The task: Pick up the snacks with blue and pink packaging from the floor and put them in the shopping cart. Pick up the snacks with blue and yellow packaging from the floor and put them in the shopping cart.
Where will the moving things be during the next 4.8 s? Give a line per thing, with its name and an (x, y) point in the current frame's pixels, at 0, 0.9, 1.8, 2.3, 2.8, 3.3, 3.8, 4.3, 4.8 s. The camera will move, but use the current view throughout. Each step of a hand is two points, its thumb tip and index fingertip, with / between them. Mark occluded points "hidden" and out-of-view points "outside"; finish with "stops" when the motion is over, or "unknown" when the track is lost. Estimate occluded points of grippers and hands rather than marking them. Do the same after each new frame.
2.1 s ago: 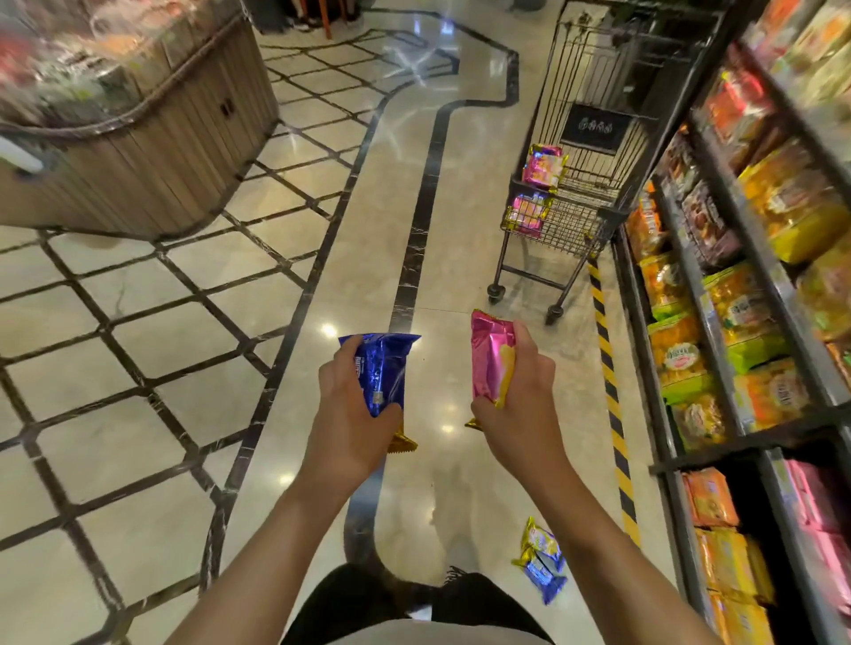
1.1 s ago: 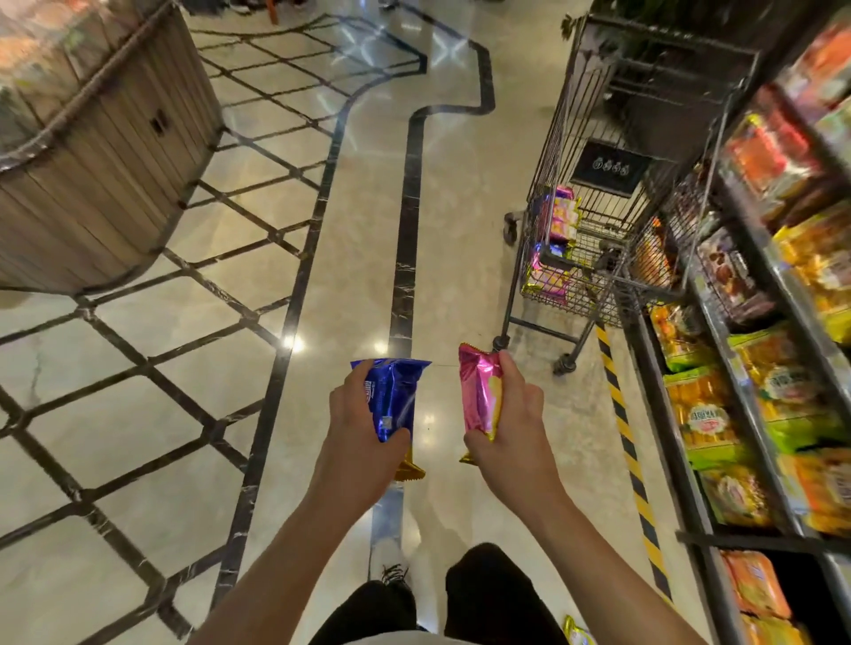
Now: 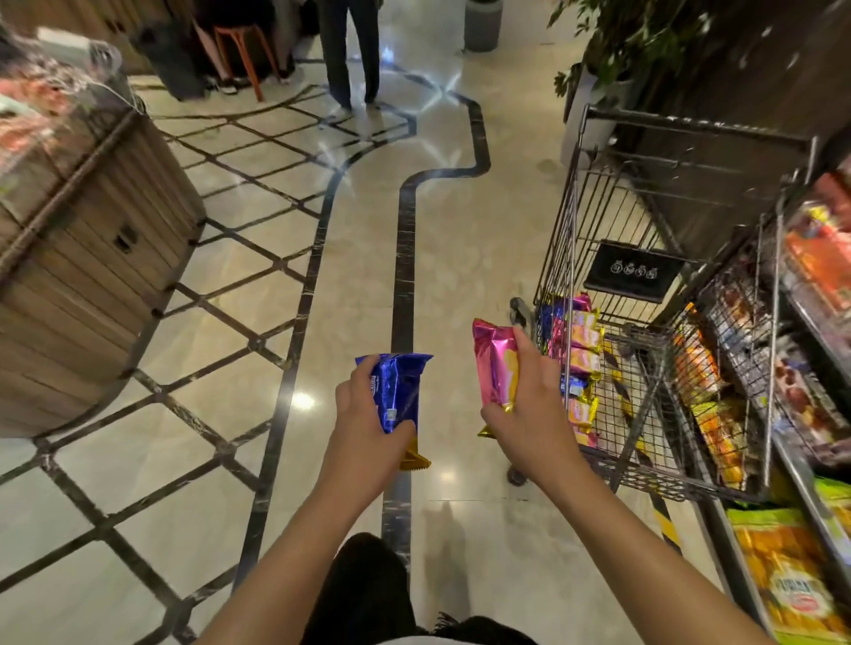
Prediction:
blue and yellow snack packet: (396, 399) (441, 200) (634, 234) (649, 311) (607, 378) (597, 378) (584, 378) (584, 378) hidden
pink and yellow snack packet: (497, 370) (549, 265) (653, 354) (629, 403) (572, 436) (566, 438) stops
left hand: (413, 420)/(382, 350) (445, 231)/(444, 185) (614, 260)/(646, 234) (627, 327)/(664, 313) (591, 391)/(617, 378) (573, 382)/(611, 377) (681, 331)/(729, 326) (752, 373)/(840, 382) (700, 527)/(828, 572)
right hand: (482, 395)/(519, 319) (522, 254)/(569, 217) (640, 307)/(705, 311) (637, 346)/(687, 374) (593, 392)/(626, 421) (589, 395)/(623, 432) (687, 366)/(737, 399) (760, 426)/(836, 492) (656, 621)/outside

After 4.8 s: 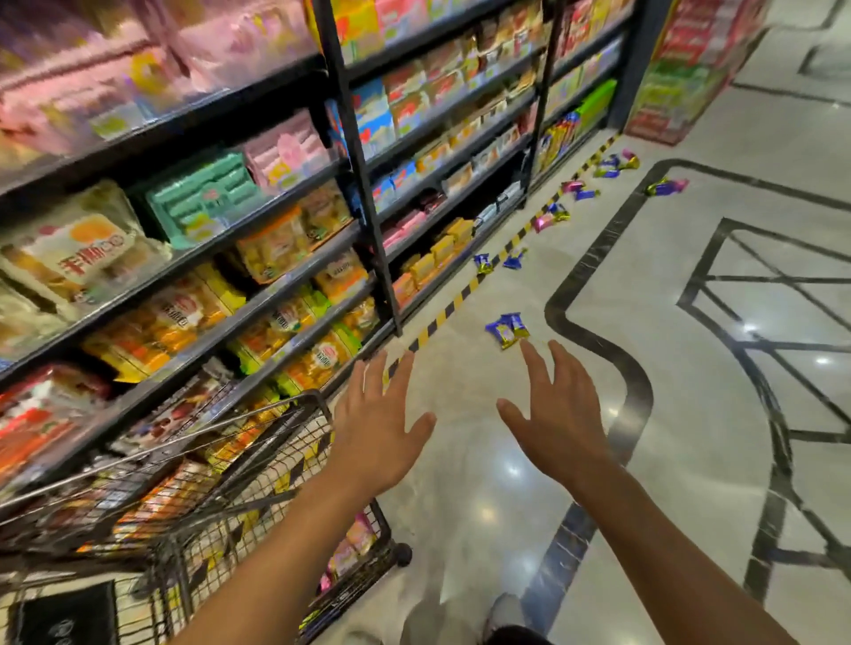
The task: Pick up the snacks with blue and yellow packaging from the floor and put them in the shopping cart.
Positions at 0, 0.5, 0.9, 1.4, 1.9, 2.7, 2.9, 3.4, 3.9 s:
left hand: (436, 406)/(408, 345) (547, 380)/(523, 320) (566, 343)/(544, 293) (546, 266)/(531, 228) (569, 228)/(557, 190) (550, 208)/(529, 182) (541, 201)/(521, 179) (517, 233)/(499, 218) (507, 309)/(487, 301)
right hand: (507, 395)/(536, 344) (644, 391)/(681, 347) (650, 348)/(690, 305) (626, 271)/(658, 230) (632, 223)/(649, 184) (601, 185)/(600, 159) (584, 175)/(585, 150) (546, 213)/(544, 199) (521, 298)/(519, 283)

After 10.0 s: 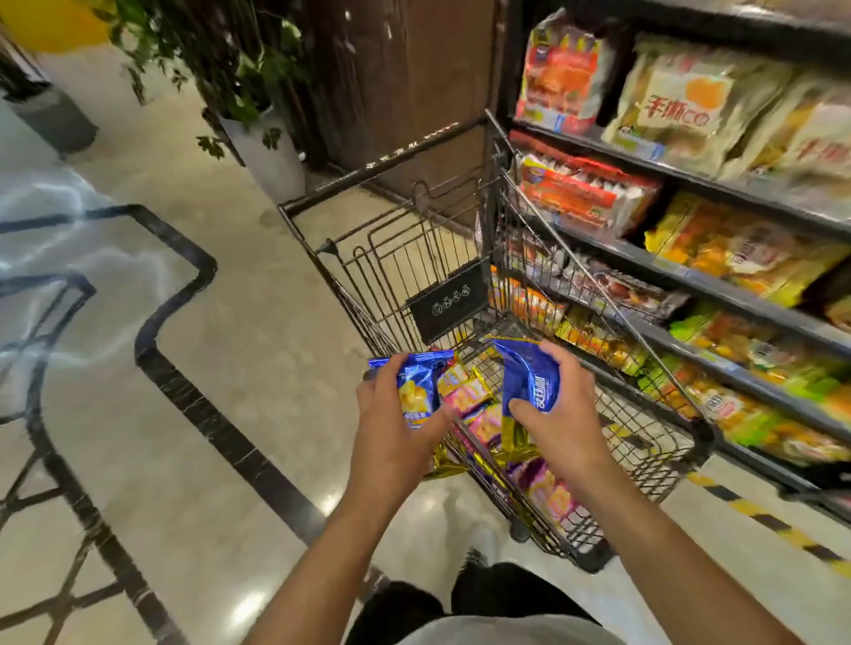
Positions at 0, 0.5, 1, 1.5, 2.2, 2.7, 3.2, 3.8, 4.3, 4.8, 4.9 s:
blue and yellow snack packet: (416, 399) (513, 353) (534, 369) (533, 433) (464, 409) (479, 431) (479, 431) hidden hidden hidden hidden
blue and yellow snack packet: (528, 390) (621, 373) (644, 423) (603, 470) (502, 420) (513, 433) (513, 433) (513, 433) hidden hidden hidden
left hand: (455, 403)/(413, 349) (545, 359)/(533, 302) (558, 375)/(561, 329) (555, 436)/(561, 398) (480, 421)/(486, 386) (498, 385)/(512, 355) (623, 400)/(656, 367) outside outside outside outside
right hand: (517, 402)/(543, 344) (596, 386)/(640, 345) (622, 433)/(672, 410) (585, 466)/(624, 460) (488, 409)/(519, 412) (526, 408)/(563, 406) (677, 473)/(752, 483) outside outside unknown

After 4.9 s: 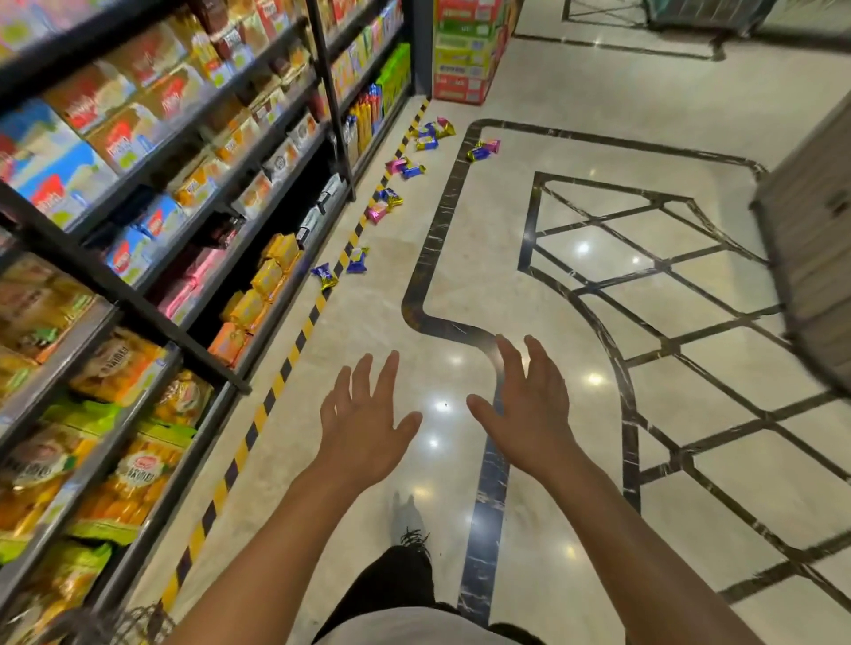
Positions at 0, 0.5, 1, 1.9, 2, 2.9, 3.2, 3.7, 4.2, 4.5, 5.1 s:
blue and yellow snack packet: (324, 275) (324, 275) (324, 275) (324, 275) (324, 275) (324, 275) (324, 275) (324, 275) (323, 275) (322, 275) (335, 236)
blue and yellow snack packet: (358, 259) (358, 259) (358, 259) (358, 259) (358, 259) (358, 259) (358, 259) (358, 259) (357, 260) (359, 261) (366, 223)
left hand: (415, 403)/(387, 346) (398, 290)/(376, 240) (426, 215)/(405, 170) (364, 146)/(337, 117) (351, 135)/(325, 108) (321, 98)/(298, 81) (323, 125)/(303, 109) (336, 236)/(321, 226) (337, 278)/(318, 269) (333, 282)/(318, 269) (340, 242)/(328, 229)
right hand: (470, 389)/(505, 332) (459, 286)/(486, 237) (478, 204)/(494, 168) (402, 129)/(406, 96) (389, 119)/(395, 89) (338, 80)/(344, 62) (337, 106)/(344, 93) (349, 222)/(355, 209) (349, 262)/(358, 248) (353, 265)/(356, 250) (364, 228)/(362, 211)

